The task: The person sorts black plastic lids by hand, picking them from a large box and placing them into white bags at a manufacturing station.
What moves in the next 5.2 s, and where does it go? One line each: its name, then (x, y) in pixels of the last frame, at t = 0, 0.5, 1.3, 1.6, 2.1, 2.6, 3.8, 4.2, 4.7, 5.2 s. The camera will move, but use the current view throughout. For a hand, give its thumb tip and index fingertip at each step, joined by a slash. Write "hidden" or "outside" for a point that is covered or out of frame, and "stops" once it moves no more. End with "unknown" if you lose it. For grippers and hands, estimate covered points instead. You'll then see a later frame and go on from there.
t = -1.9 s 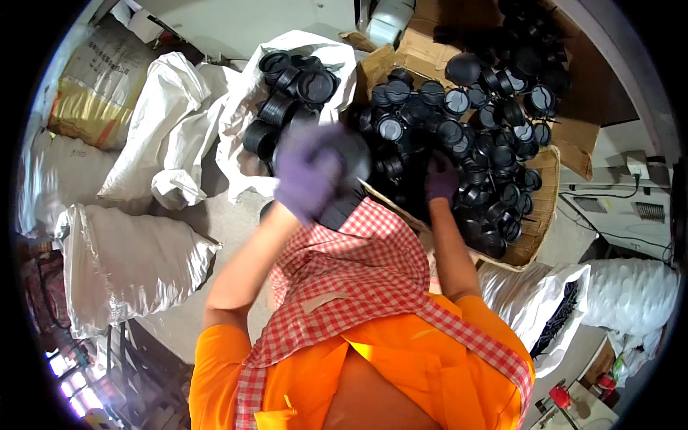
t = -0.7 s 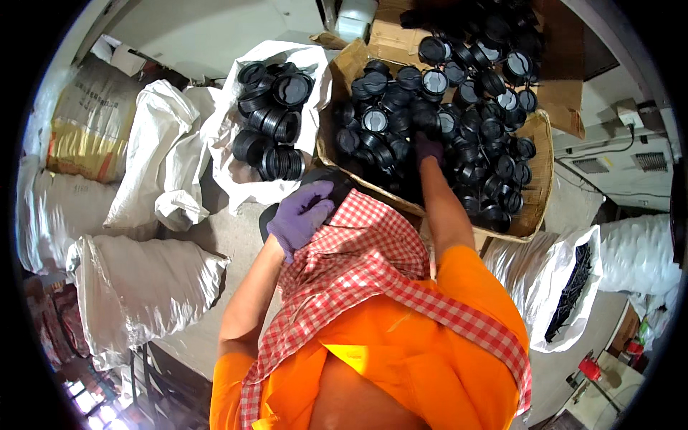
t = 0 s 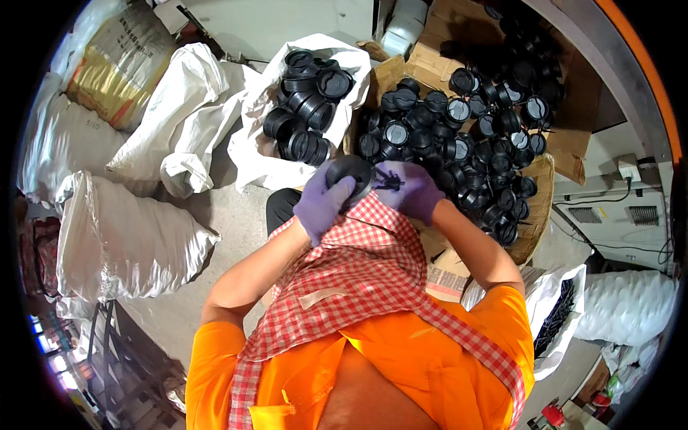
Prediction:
white woven sack of lids: (301, 111) (301, 111) (301, 111) (301, 111) (301, 108) (301, 106) (323, 101) (323, 101) (314, 95) (320, 101)
bunch of black plastic lids: (350, 175) (367, 209) (276, 114) (290, 104) (284, 108) hidden hidden hidden hidden hidden
bundle of black plastic sprues: (387, 180) (409, 178) (578, 291) hidden hidden hidden hidden hidden hidden hidden
left hand: (354, 187)/(356, 170) (363, 220)/(373, 191) (271, 112)/(266, 91) (286, 100)/(274, 81) (256, 96)/(243, 91) (261, 92)/(256, 96) (278, 84)/(261, 61) (350, 167)/(366, 157) (349, 151)/(333, 110) (343, 158)/(337, 123)
right hand: (375, 195)/(378, 185) (391, 203)/(378, 199) (581, 284)/(589, 287) (592, 307)/(595, 308) (393, 130)/(393, 121) (339, 110)/(357, 112) (414, 182)/(420, 173) (492, 213)/(512, 208) (421, 185)/(426, 175) (508, 91)/(525, 82)

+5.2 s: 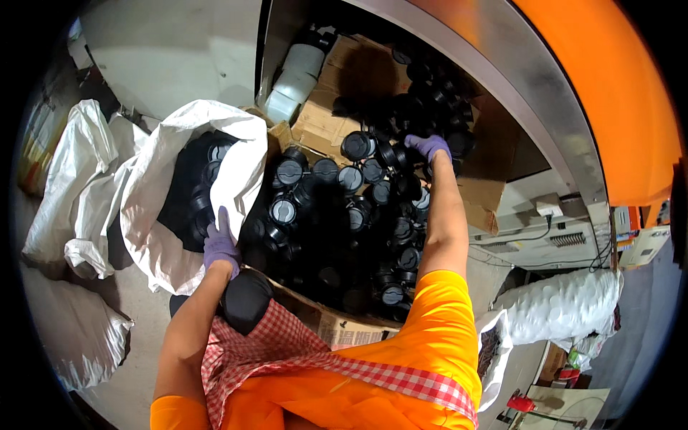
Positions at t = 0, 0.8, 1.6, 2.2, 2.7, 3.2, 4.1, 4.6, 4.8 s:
white woven sack of lids: (196, 191) (193, 190) (196, 192) (193, 192) (190, 218) stops
bunch of black plastic lids: hidden hidden hidden (345, 213) (245, 291) (270, 366) hidden hidden hidden
bunch of black plastic lids: hidden hidden hidden hidden hidden hidden (365, 255) (278, 306) (267, 314)
left hand: (230, 245)/(219, 206) (231, 250)/(216, 207) (233, 247)/(219, 204) (235, 244)/(226, 202) (234, 285)/(239, 274) (260, 386)/(270, 365) (258, 296)/(255, 257) (277, 303)/(270, 280) (267, 322)/(266, 295)
right hand: (408, 144)/(428, 129) (411, 128)/(437, 120) (356, 216)/(356, 193) (330, 223)/(341, 207) (300, 308)/(313, 276) (294, 375)/(289, 370) (371, 254)/(373, 236) (297, 328)/(292, 302) (290, 327)/(283, 296)

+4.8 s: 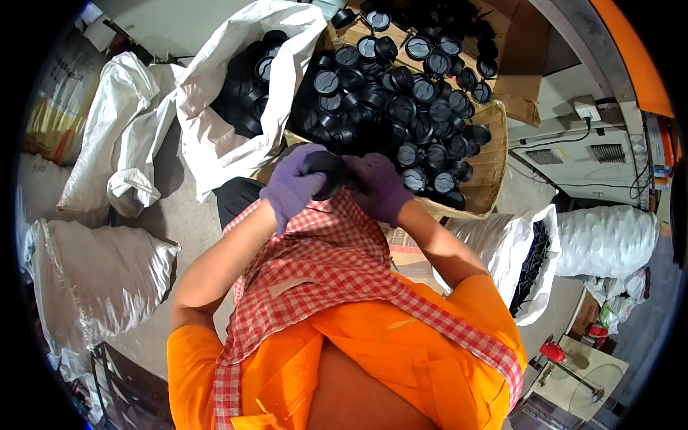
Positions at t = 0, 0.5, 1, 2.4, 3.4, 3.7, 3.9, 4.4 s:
bunch of black plastic lids: (324, 174) (342, 169) hidden hidden hidden hidden hidden hidden
bunch of black plastic lids: hidden hidden (368, 109) (339, 164) hidden hidden hidden hidden
bunch of black plastic lids: hidden hidden hidden hidden (332, 161) (344, 180) (303, 140) (292, 102)
left hand: (324, 178)/(323, 152) (335, 171)/(347, 146) (297, 105)/(286, 84) (349, 174)/(361, 141) (324, 159)/(334, 139) (333, 190)/(351, 164) (305, 150)/(330, 121) (286, 110)/(283, 55)
right hand: (347, 191)/(340, 157) (348, 141)/(342, 131) (367, 109)/(366, 104) (350, 141)/(349, 131) (364, 167)/(360, 145) (356, 202)/(353, 186) (381, 198)/(370, 195) (367, 110)/(369, 100)

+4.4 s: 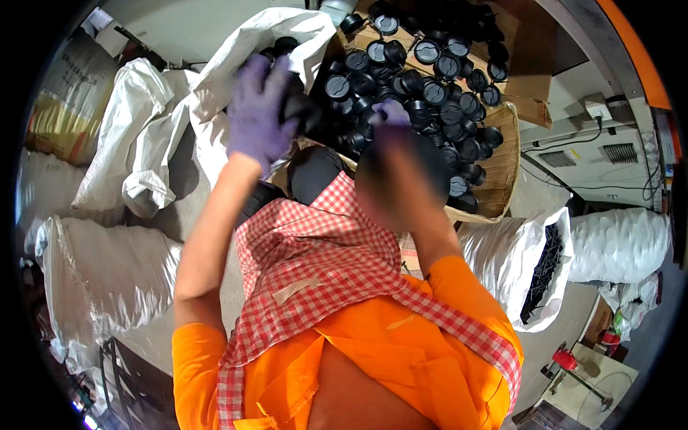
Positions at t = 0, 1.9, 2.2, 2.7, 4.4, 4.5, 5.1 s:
bunch of black plastic lids: hidden (320, 181) (320, 207) (327, 150) hidden hidden hidden
bunch of black plastic lids: hidden hidden hidden hidden (301, 168) (340, 178) (293, 108)
bundle of black plastic sprues: hidden hidden hidden (351, 130) (393, 170) (378, 147) (385, 157)
left hand: (293, 115)/(287, 62) (313, 183)/(326, 171) (312, 203)/(325, 177) (316, 167)/(327, 134) (300, 182)/(321, 150) (335, 195)/(351, 170) (287, 120)/(284, 83)
right hand: (376, 114)/(377, 104) (348, 195)/(338, 167) (355, 234)/(353, 227) (350, 125)/(347, 120) (375, 198)/(367, 199) (353, 157)/(347, 150) (388, 99)/(395, 90)

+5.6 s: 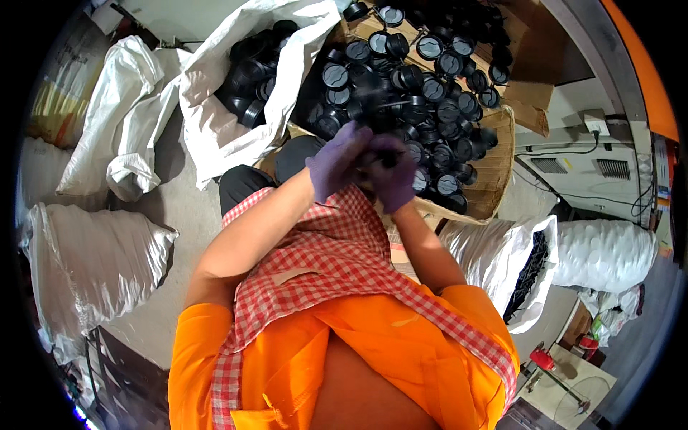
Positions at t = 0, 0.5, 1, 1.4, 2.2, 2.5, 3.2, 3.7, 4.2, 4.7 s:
bunch of black plastic lids: (365, 163) (321, 176) (325, 203) (348, 172) (265, 70) (260, 68) hidden hidden hidden hidden
bundle of black plastic sprues: (387, 159) (365, 172) (381, 199) (384, 134) (546, 262) hidden hidden hidden hidden hidden
bunch of black plastic lids: hidden hidden hidden hidden hidden hidden (369, 142) (329, 185) (341, 171) hidden
left hand: (360, 137)/(363, 136) (322, 165)/(334, 166) (314, 189)/(336, 178) (343, 180)/(355, 148) (270, 113)/(271, 86) (260, 138)/(259, 115) (343, 151)/(344, 138) (324, 191)/(336, 170) (345, 179)/(356, 141) (288, 114)/(284, 76)
right hand: (370, 150)/(372, 145) (354, 174)/(346, 155) (374, 226)/(363, 217) (359, 137)/(362, 129) (538, 253)/(557, 257) (471, 170)/(477, 161) (375, 145)/(380, 125) (342, 204)/(340, 189) (352, 133)/(340, 133) (336, 139)/(336, 125)

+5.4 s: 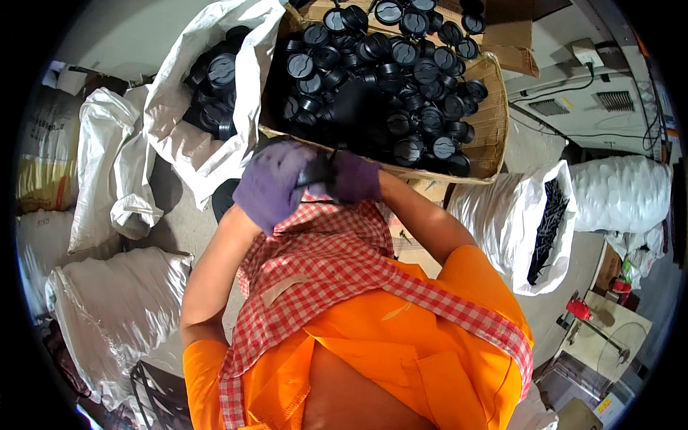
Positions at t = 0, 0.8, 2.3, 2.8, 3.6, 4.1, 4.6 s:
bunch of black plastic lids: (317, 172) (223, 87) hidden hidden hidden hidden hidden
bunch of black plastic lids: hidden (442, 104) (300, 144) hidden hidden hidden hidden
bunch of black plastic lids: hidden hidden hidden (402, 134) (292, 191) (302, 175) (214, 92)
left hand: (298, 173)/(300, 152) (233, 109)/(218, 72) (298, 158)/(313, 120) (318, 155)/(308, 120) (287, 188)/(305, 170) (287, 169)/(305, 132) (240, 108)/(214, 80)
right hand: (320, 194)/(317, 182) (422, 110)/(433, 100) (354, 118)/(348, 114) (399, 128)/(399, 115) (326, 179)/(310, 166) (326, 156)/(316, 154) (382, 119)/(384, 112)

